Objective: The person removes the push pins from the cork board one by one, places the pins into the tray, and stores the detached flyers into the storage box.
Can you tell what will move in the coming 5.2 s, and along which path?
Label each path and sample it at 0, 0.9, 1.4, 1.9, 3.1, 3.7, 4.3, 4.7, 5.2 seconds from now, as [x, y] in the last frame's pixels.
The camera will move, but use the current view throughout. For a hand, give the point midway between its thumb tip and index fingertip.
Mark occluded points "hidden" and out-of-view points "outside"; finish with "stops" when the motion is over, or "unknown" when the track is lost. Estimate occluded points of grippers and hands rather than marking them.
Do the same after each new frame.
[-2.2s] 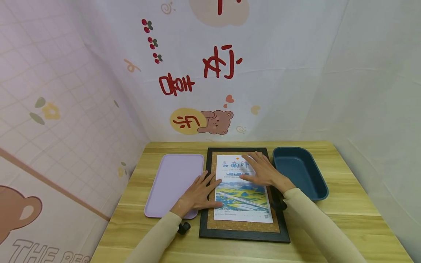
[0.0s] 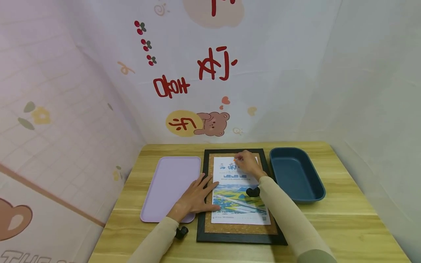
orange push pin: [236, 159] [236, 158] [236, 158] [235, 161] [237, 165] [245, 164] [264, 161] [270, 159] [279, 159]
right hand: [236, 160] [236, 160] [236, 160] [235, 161] [237, 166] [246, 165] [265, 163] [273, 160] [280, 160]

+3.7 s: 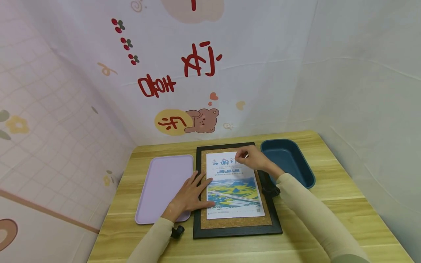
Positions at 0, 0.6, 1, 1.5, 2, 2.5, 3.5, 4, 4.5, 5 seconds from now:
orange push pin: [236, 159] [254, 156] [261, 153] [269, 152] stops
right hand: [237, 161] [256, 157] [263, 154] [270, 153] [274, 154] stops

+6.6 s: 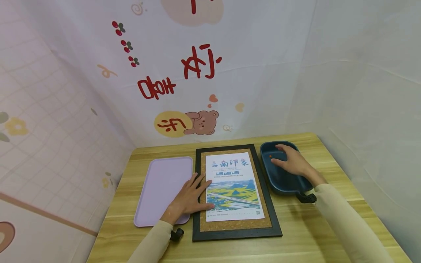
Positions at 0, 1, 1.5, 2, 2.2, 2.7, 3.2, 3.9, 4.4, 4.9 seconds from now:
left hand: [213, 194] [213, 191] [213, 180] [214, 177] [214, 176] [211, 177] [211, 177] [208, 175] [207, 177] [208, 180]
right hand: [275, 153] [263, 156] [257, 160] [250, 167] [249, 169] [247, 173] [247, 173] [249, 172] [250, 170] [249, 174]

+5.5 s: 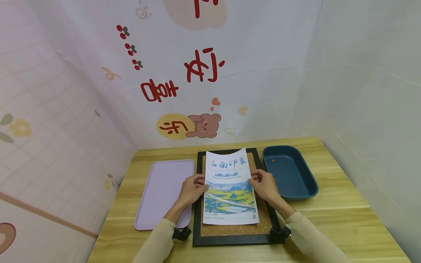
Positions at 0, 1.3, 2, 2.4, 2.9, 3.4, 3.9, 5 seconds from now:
white flyer with landscape picture: [228, 187] [210, 184] [197, 186] [189, 186] [181, 187] [175, 188] [171, 188] [168, 189]
left hand: [207, 182] [188, 180] [175, 182] [167, 183] [159, 183] [154, 184] [151, 184] [147, 187]
right hand: [250, 178] [233, 173] [220, 175] [212, 177] [203, 178] [197, 179] [194, 179] [191, 181]

